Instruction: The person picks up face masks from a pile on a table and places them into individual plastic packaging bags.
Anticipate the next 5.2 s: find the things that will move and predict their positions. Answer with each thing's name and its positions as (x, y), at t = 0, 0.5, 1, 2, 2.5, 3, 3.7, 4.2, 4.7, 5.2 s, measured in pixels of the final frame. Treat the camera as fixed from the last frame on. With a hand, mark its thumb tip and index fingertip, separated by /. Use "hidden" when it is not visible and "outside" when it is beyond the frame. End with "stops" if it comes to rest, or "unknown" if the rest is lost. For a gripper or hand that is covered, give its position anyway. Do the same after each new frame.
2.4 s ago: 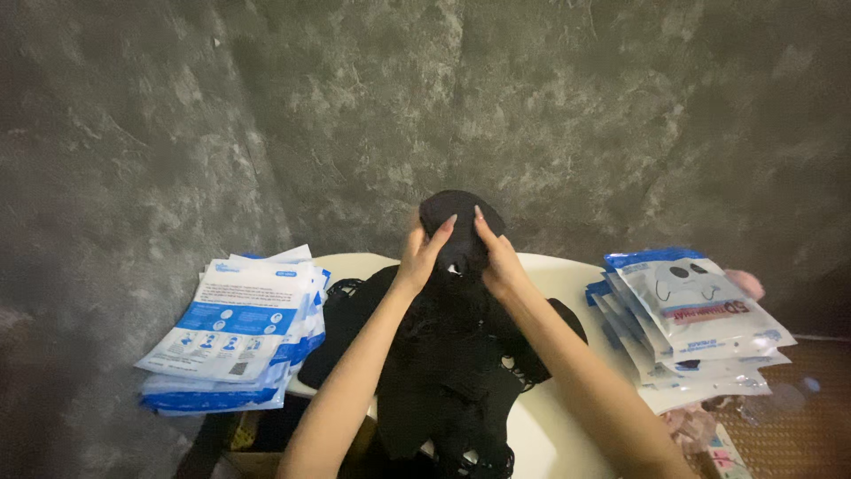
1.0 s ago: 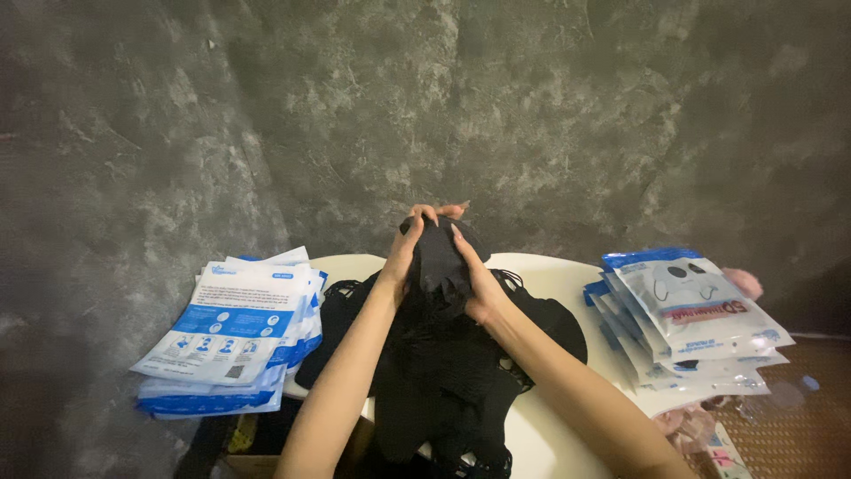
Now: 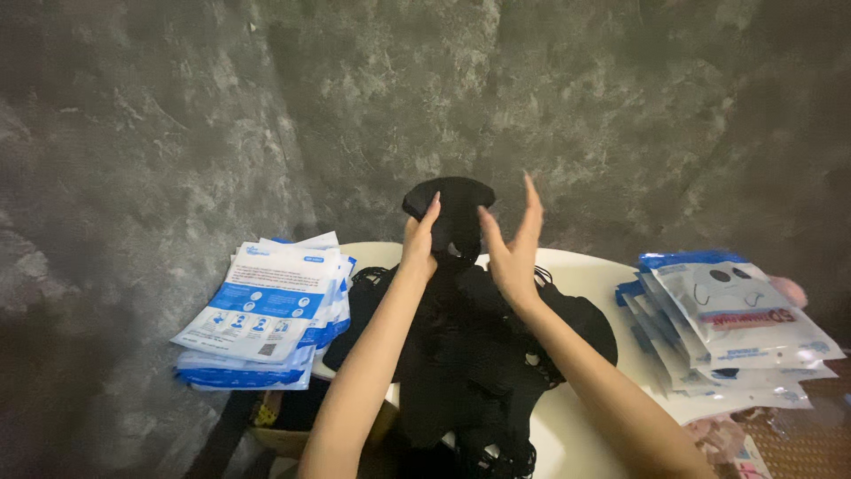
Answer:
stack of black face masks: (452, 213) (478, 215) (479, 218) (505, 211) (495, 210) (479, 204) (462, 227) (477, 216) stops
blue and white plastic mask bag: (261, 301) (261, 301) (253, 304) (444, 176) (432, 177) (411, 185) (412, 181) (396, 202) (389, 206) (412, 211)
left hand: (441, 194)/(441, 197) (433, 190)/(405, 174) (346, 259)/(280, 240) (486, 237)/(477, 193) (442, 219)/(446, 198) (429, 225)/(413, 204) (432, 219)/(417, 209) (440, 231)/(425, 190) (440, 234)/(427, 187) (455, 257)/(466, 198)
right hand: (480, 213)/(528, 175) (477, 190)/(488, 205) (479, 203)/(482, 203) (494, 185)/(482, 188) (471, 201)/(480, 192) (477, 197)/(485, 181) (458, 219)/(461, 205) (469, 201)/(474, 192) (472, 193)/(479, 182) (468, 201)/(483, 196)

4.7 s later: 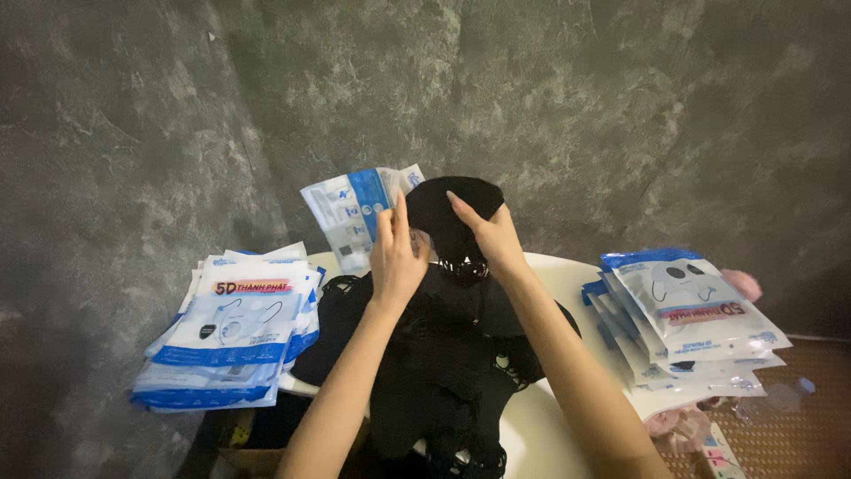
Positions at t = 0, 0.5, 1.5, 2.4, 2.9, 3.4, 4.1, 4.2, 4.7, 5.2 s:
blue and white plastic mask bag: (362, 213) (384, 217) (367, 174) (401, 182) (412, 188) (384, 187) (578, 167) (638, 209) (684, 294) (704, 301)
left hand: (416, 239)/(401, 193) (432, 262)/(440, 203) (395, 196)/(375, 187) (400, 196)/(395, 186) (416, 202)/(403, 188) (392, 200)/(383, 193) (407, 208)/(438, 208) (407, 207)/(443, 210) (407, 205)/(452, 217) (419, 210)/(446, 221)
right hand: (446, 198)/(453, 187) (442, 206)/(457, 201) (444, 217)/(454, 221) (447, 213)/(452, 209) (435, 215)/(434, 215) (458, 197)/(461, 186) (606, 184)/(592, 186) (659, 241)/(656, 196) (692, 358)/(686, 290) (529, 331)/(518, 296)

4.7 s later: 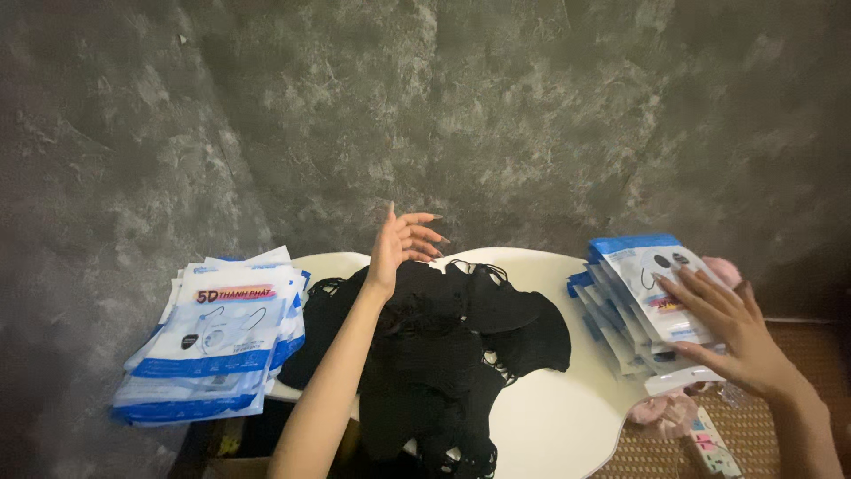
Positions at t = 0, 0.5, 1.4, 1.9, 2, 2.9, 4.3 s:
blue and white plastic mask bag: (665, 286) (683, 291) stops
stack of black face masks: hidden hidden hidden (416, 262) (414, 258) (422, 237) (361, 198)
large pile of black face masks: (427, 358) (427, 358) (442, 346) (449, 352) stops
left hand: (390, 209)/(436, 219) (403, 213)/(431, 223) (453, 234)/(450, 236) (415, 266)/(389, 250) (414, 263)/(394, 243) (416, 218)/(415, 218) (337, 199)/(339, 209)
right hand: (675, 348)/(666, 282) (516, 329)/(503, 295) (462, 390)/(430, 344) (462, 290)/(445, 272) (453, 238)/(445, 227) (450, 248)/(444, 225) (434, 255)/(441, 239)

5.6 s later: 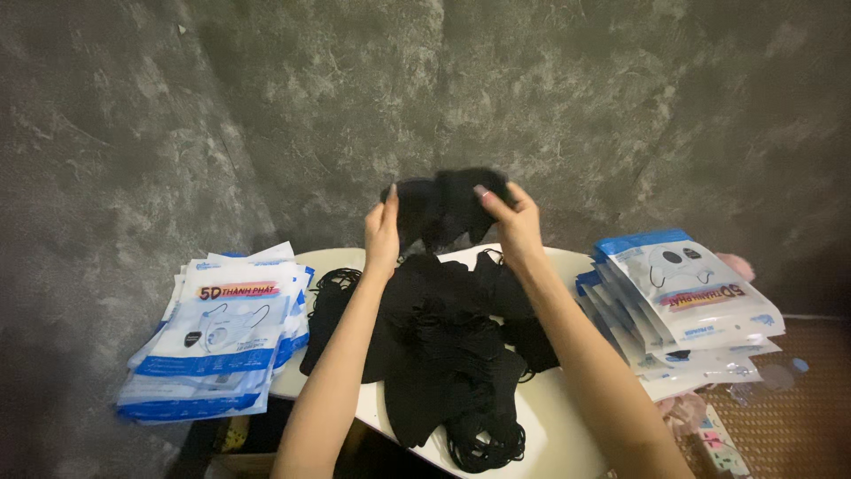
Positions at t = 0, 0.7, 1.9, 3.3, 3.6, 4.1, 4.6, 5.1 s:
stack of black face masks: (423, 209) (435, 209) (378, 185) (419, 204) (433, 218) (382, 191) (357, 187) (435, 209)
left hand: (393, 195)/(403, 219) (418, 193)/(410, 203) (355, 183)/(359, 179) (393, 196)/(391, 222) (395, 202)/(404, 190) (348, 188)/(358, 195) (326, 180)/(328, 176) (409, 201)/(410, 222)
right hand: (472, 191)/(482, 181) (449, 198)/(456, 190) (403, 284)/(404, 252) (473, 182)/(477, 177) (442, 210)/(459, 209) (398, 305)/(399, 261) (448, 205)/(470, 198) (452, 199)/(459, 200)

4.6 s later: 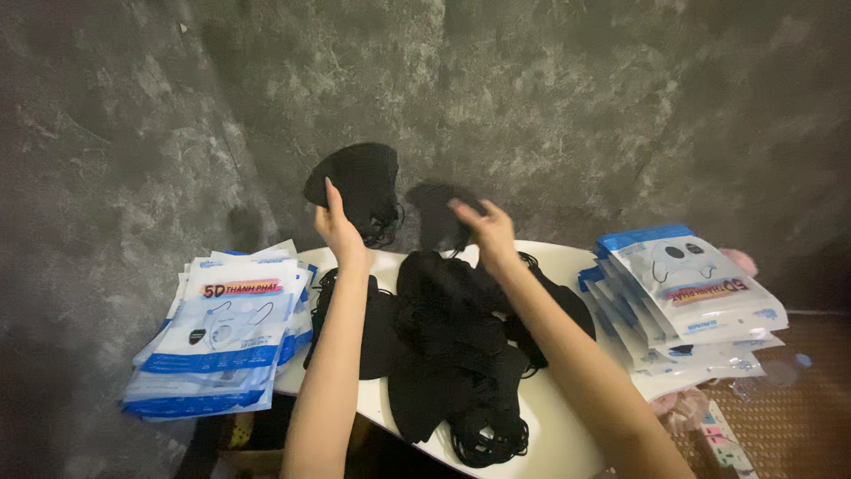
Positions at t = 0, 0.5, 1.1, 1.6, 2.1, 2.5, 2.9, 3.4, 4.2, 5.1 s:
stack of black face masks: (359, 186) (437, 208) (392, 195) (394, 198) (429, 206) (444, 216) (399, 198) (399, 201) (389, 202) (429, 211)
left hand: (328, 180)/(330, 176) (411, 201)/(412, 221) (375, 188)/(376, 199) (375, 192)/(377, 200) (402, 199)/(401, 217) (445, 203)/(443, 220) (375, 191)/(378, 195) (376, 192)/(380, 197) (367, 193)/(370, 201) (407, 208)/(415, 215)
right hand: (450, 204)/(471, 197) (454, 198)/(460, 199) (442, 270)/(458, 247) (450, 266)/(452, 249) (467, 209)/(471, 207) (456, 202)/(470, 195) (427, 275)/(444, 248) (441, 264)/(451, 240) (450, 255)/(447, 242) (474, 189)/(480, 185)

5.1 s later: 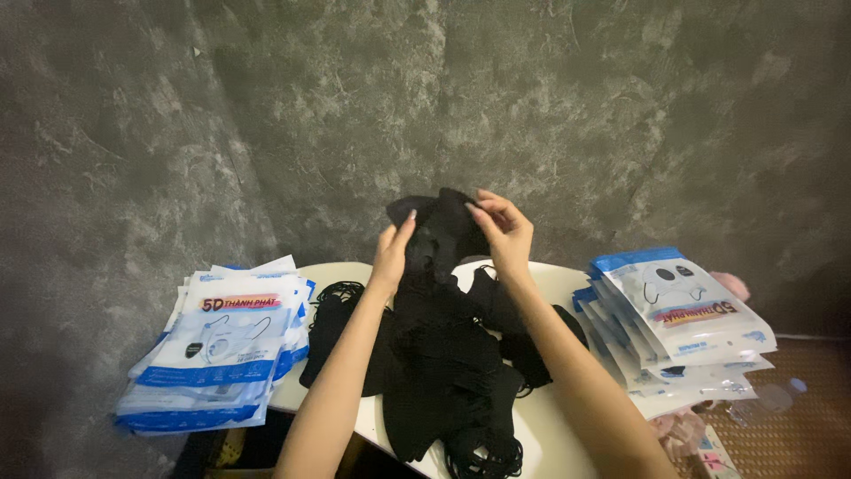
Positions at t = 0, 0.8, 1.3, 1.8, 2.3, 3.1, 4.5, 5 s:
stack of black face masks: (428, 229) (444, 227) (444, 239) (436, 246) (430, 244) (426, 255) (438, 235) (444, 228)
left hand: (406, 225)/(414, 232) (438, 223)/(429, 248) (478, 234)/(463, 208) (429, 211)/(437, 204) (404, 204)/(417, 209) (415, 210)/(419, 224) (431, 217)/(444, 209) (436, 214)/(438, 213)
right hand: (472, 208)/(478, 205) (467, 204)/(465, 195) (461, 210)/(439, 225) (448, 214)/(431, 230) (459, 206)/(427, 222) (436, 217)/(418, 228) (425, 249)/(437, 200) (442, 220)/(441, 214)

